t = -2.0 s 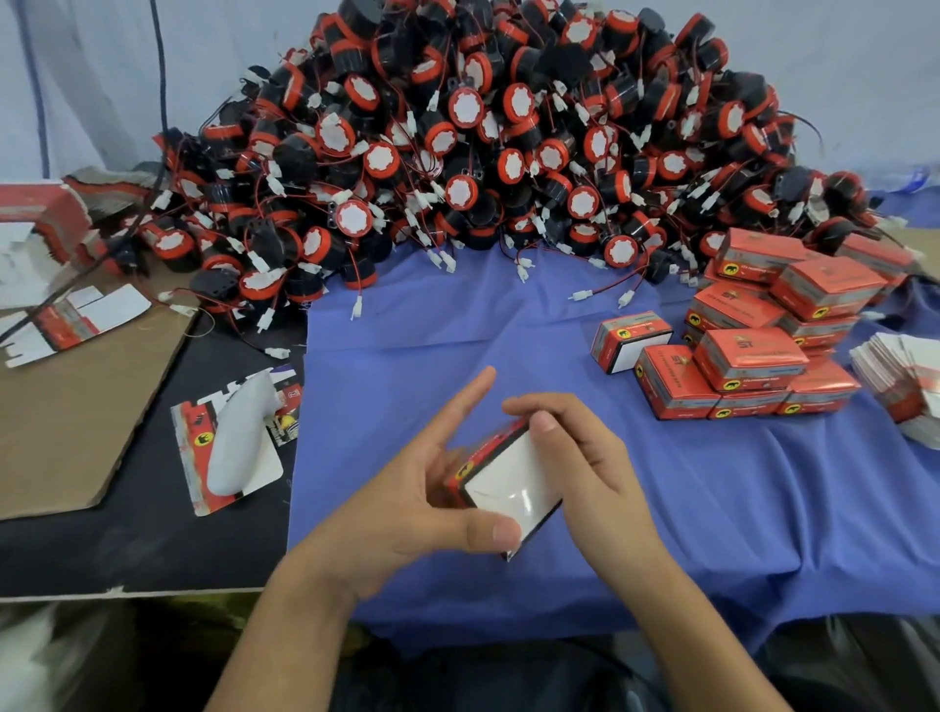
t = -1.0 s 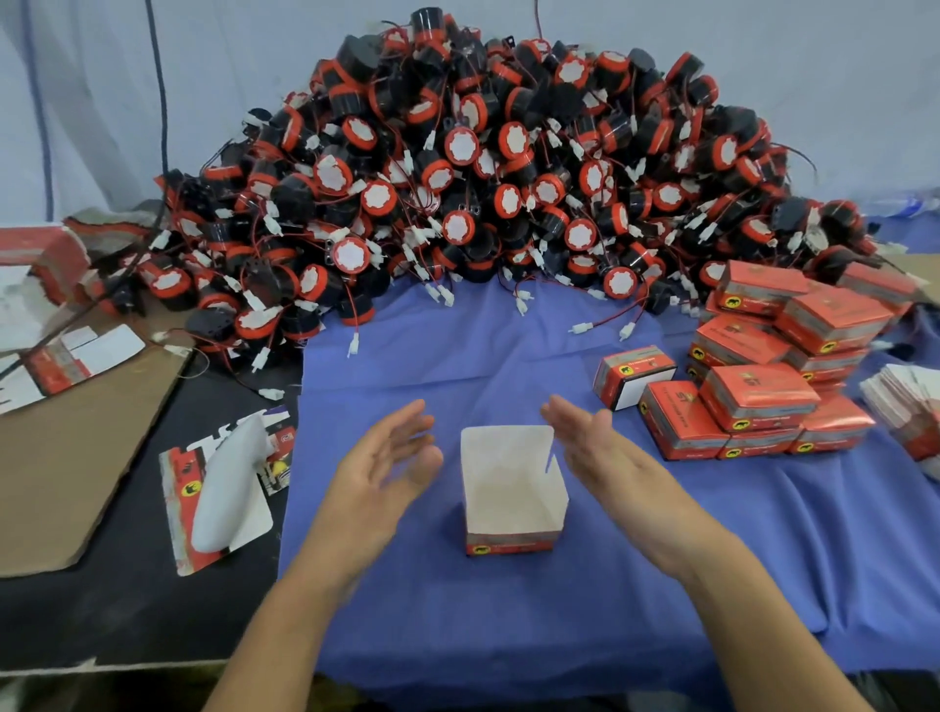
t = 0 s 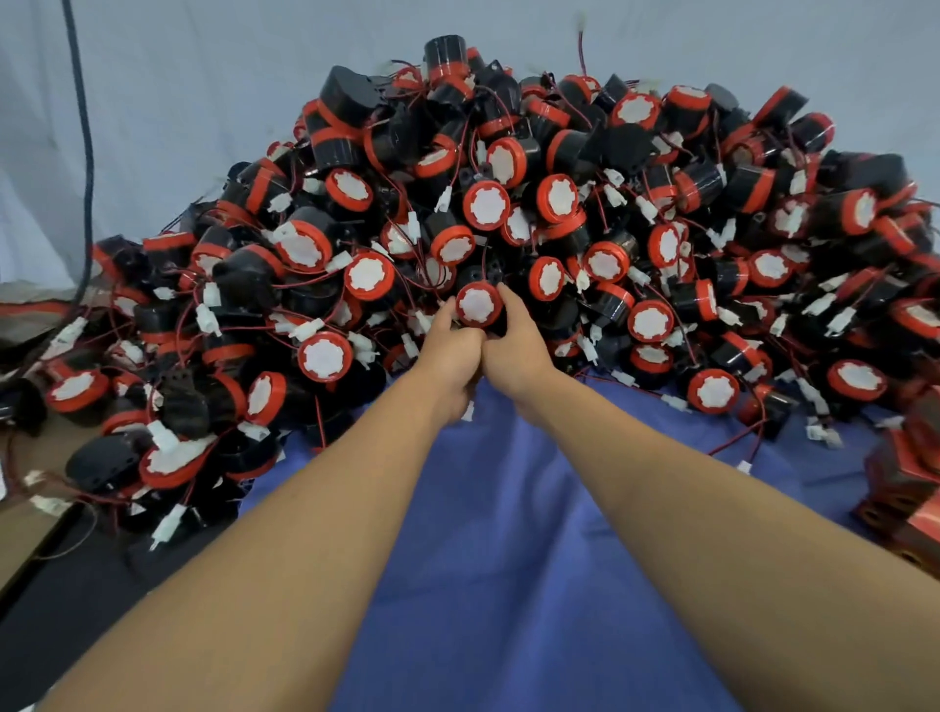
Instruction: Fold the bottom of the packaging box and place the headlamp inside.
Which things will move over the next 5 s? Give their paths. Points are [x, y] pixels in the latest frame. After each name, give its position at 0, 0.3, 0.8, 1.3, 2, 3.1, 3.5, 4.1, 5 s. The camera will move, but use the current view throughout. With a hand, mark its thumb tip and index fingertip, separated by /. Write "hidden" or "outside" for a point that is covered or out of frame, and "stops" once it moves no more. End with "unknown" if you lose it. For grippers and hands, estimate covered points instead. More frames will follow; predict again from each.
red and black headlamp: [477, 304] [480, 325] outside hidden outside hidden hidden hidden hidden
left hand: [485, 344]/[470, 298] [505, 344]/[466, 301] outside/[544, 584] outside outside outside outside outside outside
right hand: [479, 344]/[488, 286] [493, 367]/[498, 317] [690, 640]/[639, 654] outside outside outside outside outside outside

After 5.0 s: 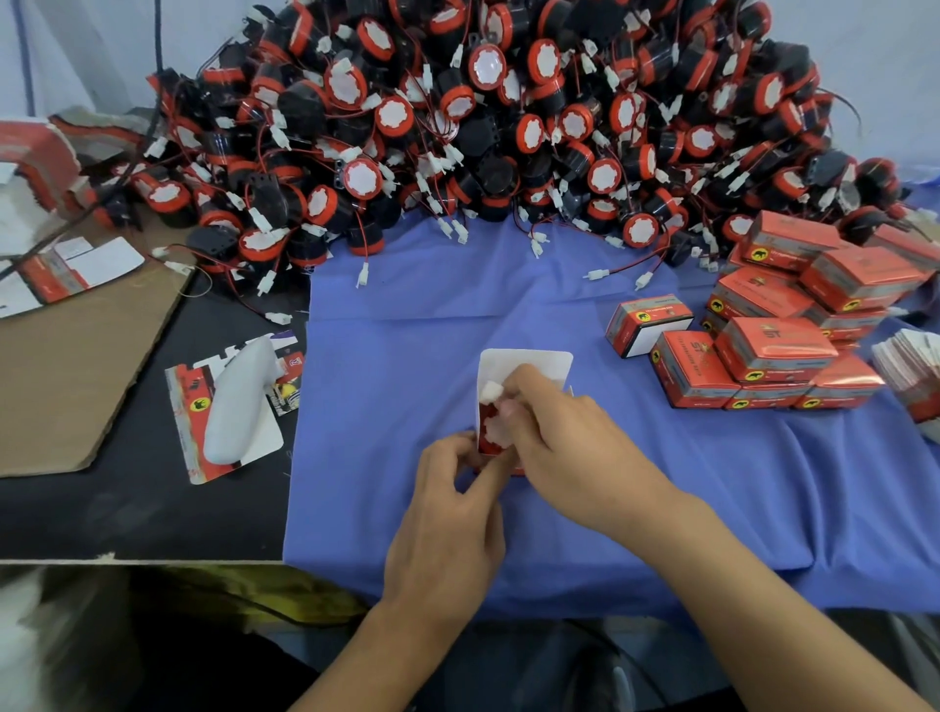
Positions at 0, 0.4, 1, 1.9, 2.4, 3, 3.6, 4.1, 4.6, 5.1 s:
red cardboard packaging box: [511, 408] [512, 410] [521, 412] [529, 424] [527, 425] [525, 421] [530, 409] [530, 405] [542, 434] [542, 445]
red and black headlamp: [496, 430] [503, 427] [514, 429] [523, 438] [527, 436] [520, 434] hidden hidden hidden hidden
left hand: [496, 498]/[529, 444] [485, 493]/[508, 432] [485, 495]/[510, 447] [483, 501]/[498, 446] [496, 489]/[506, 420] [486, 498]/[505, 432] [502, 497]/[492, 441] [506, 478]/[508, 413] [509, 441]/[518, 441] [510, 467]/[536, 421]
right hand: [508, 403]/[511, 417] [521, 417]/[488, 395] [536, 421]/[500, 410] [546, 438]/[505, 406] [528, 428]/[506, 327] [528, 398]/[526, 392] [507, 416]/[500, 423] [515, 437]/[503, 441] [550, 425]/[560, 385] [563, 460]/[551, 421]

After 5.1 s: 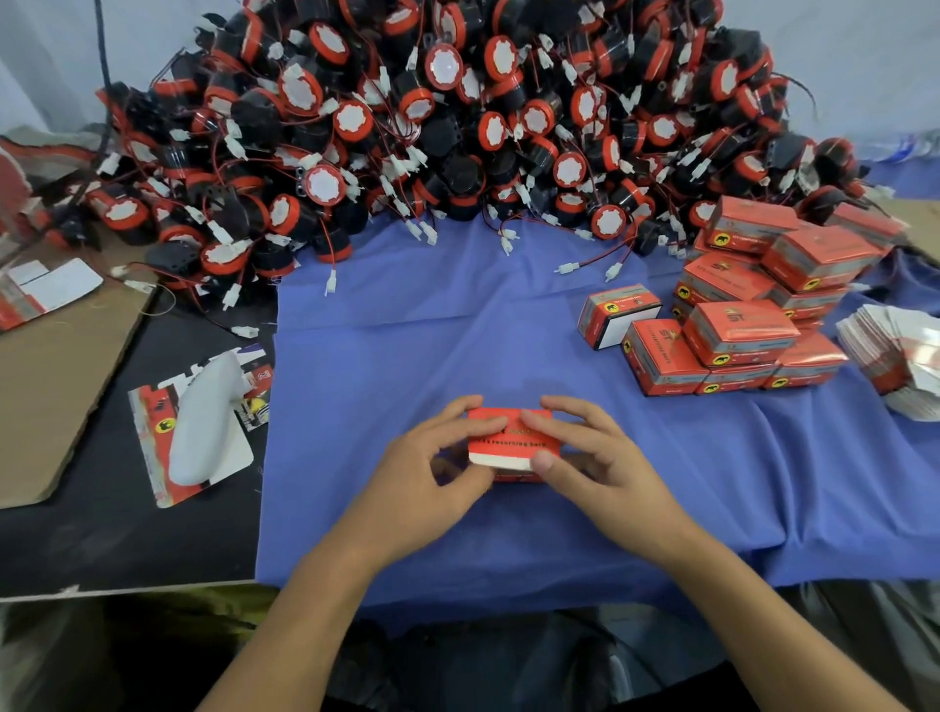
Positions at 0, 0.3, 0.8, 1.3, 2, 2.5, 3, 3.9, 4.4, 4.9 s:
red cardboard packaging box: [514, 443] [514, 442] [509, 446] [513, 447] [552, 412] [674, 327] [680, 322] stops
red cardboard packaging box: hidden hidden hidden hidden hidden hidden hidden outside [845, 369] [491, 351]
left hand: [484, 467]/[506, 419] [498, 465]/[509, 418] [490, 456]/[496, 417] [474, 470]/[491, 421] [524, 429]/[515, 405] [648, 332]/[655, 294] [779, 365]/[814, 350] [915, 370]/[917, 380] [798, 352]/[797, 337] [430, 344]/[396, 278]
right hand: [534, 457]/[522, 418] [537, 464]/[525, 419] [541, 459]/[521, 415] [539, 467]/[521, 422] [580, 454]/[598, 400] [662, 398]/[703, 340] [789, 399]/[833, 357] outside [921, 450]/[937, 394] [555, 347]/[572, 293]

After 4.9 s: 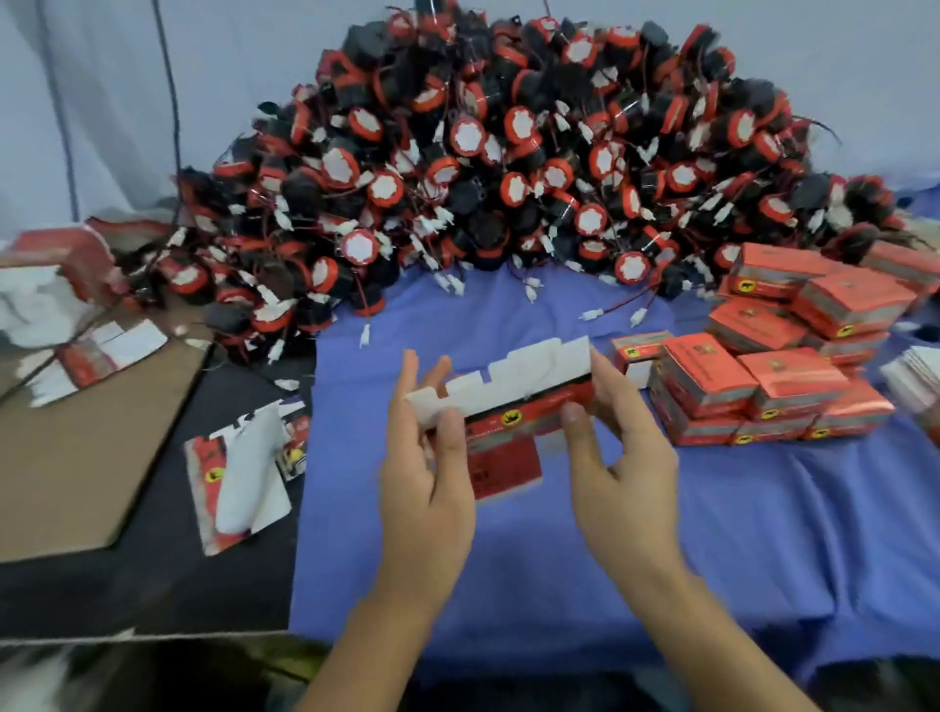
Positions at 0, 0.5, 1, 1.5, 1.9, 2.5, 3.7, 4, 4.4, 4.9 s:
red cardboard packaging box: [507, 411] [475, 405] [493, 402] [509, 403] [511, 405] [507, 431] [522, 461] [498, 448] [498, 437] [514, 477]
left hand: [447, 407]/[416, 345] [469, 395]/[418, 331] [459, 363]/[435, 317] [493, 371]/[493, 335] [495, 392]/[509, 345] [485, 393]/[517, 387] [541, 454]/[541, 379] [513, 521]/[544, 385] [495, 500]/[430, 364] [447, 406]/[407, 346]
right hand: [570, 405]/[584, 353] [493, 428]/[503, 374] [523, 373]/[506, 351] [521, 373]/[511, 342] [530, 386]/[516, 349] [524, 389]/[504, 387] [551, 401]/[527, 416] [525, 433]/[511, 405] [533, 497]/[527, 430] [582, 350]/[524, 353]

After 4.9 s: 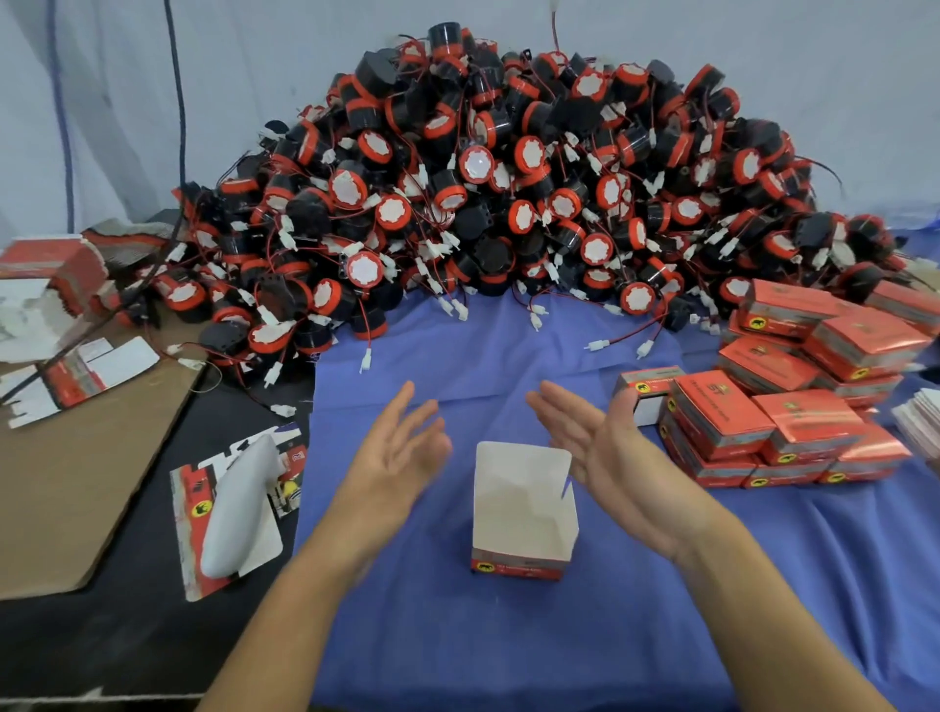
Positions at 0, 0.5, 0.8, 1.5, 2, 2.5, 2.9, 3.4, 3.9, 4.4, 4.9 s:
red cardboard packaging box: [523, 517] [523, 517] [523, 517] [523, 517] [523, 517] [523, 517] [534, 516] [520, 484] [531, 492] [532, 496] [525, 484]
red and black headlamp: [369, 323] [369, 323] [370, 317] [475, 324] [509, 380] [520, 486] [523, 505] [513, 498] [532, 513] [539, 520] hidden
left hand: [460, 446]/[417, 377] [405, 345]/[389, 333] [385, 334]/[365, 313] [496, 339]/[456, 308] [464, 347]/[495, 347] [548, 528]/[529, 447] [547, 544]/[519, 476] [534, 520]/[515, 464] [518, 510]/[498, 513] [538, 538]/[542, 530] [516, 539]/[529, 536]
right hand: [604, 392]/[537, 388] [418, 337]/[405, 311] [388, 333]/[370, 319] [515, 382]/[498, 315] [595, 374]/[598, 341] [573, 441]/[564, 432] [561, 465]/[559, 465] [548, 472]/[511, 456] [559, 476]/[549, 468] [551, 463]/[548, 470] [540, 469]/[532, 462]

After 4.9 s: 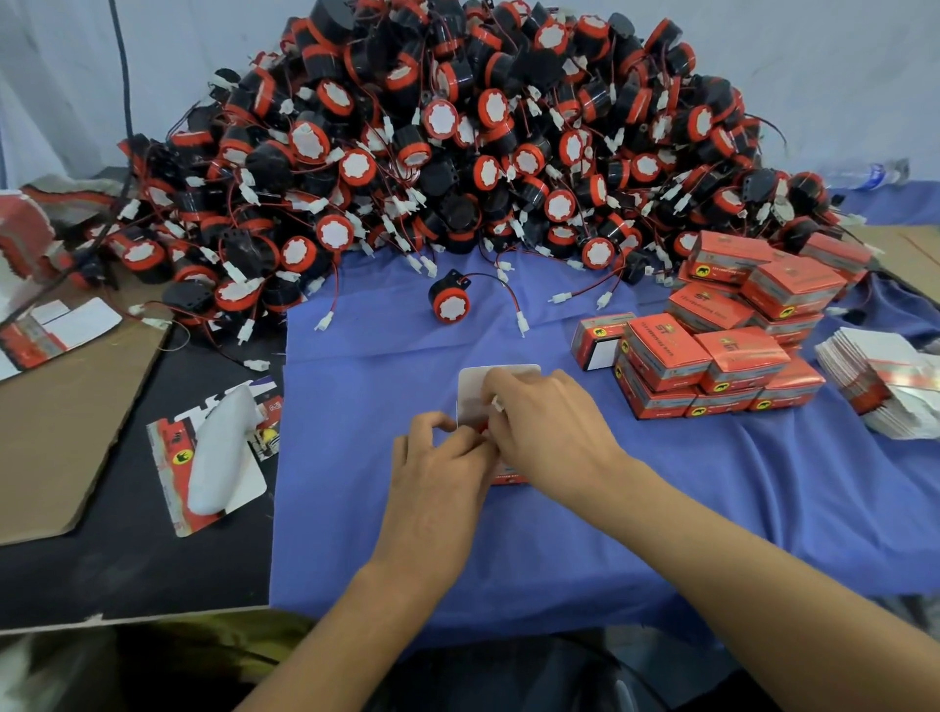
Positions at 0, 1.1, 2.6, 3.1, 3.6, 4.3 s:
red cardboard packaging box: [493, 423] [495, 422] [501, 453] stops
left hand: [486, 467]/[497, 462] [472, 452]/[450, 439] [477, 445]/[487, 408] [489, 483]/[488, 432] [480, 458]/[485, 424] [475, 484]/[484, 453]
right hand: [506, 402]/[499, 397] [479, 431]/[474, 438] [529, 431]/[516, 414] [523, 478]/[515, 424] [528, 460]/[507, 425] [525, 488]/[510, 445]

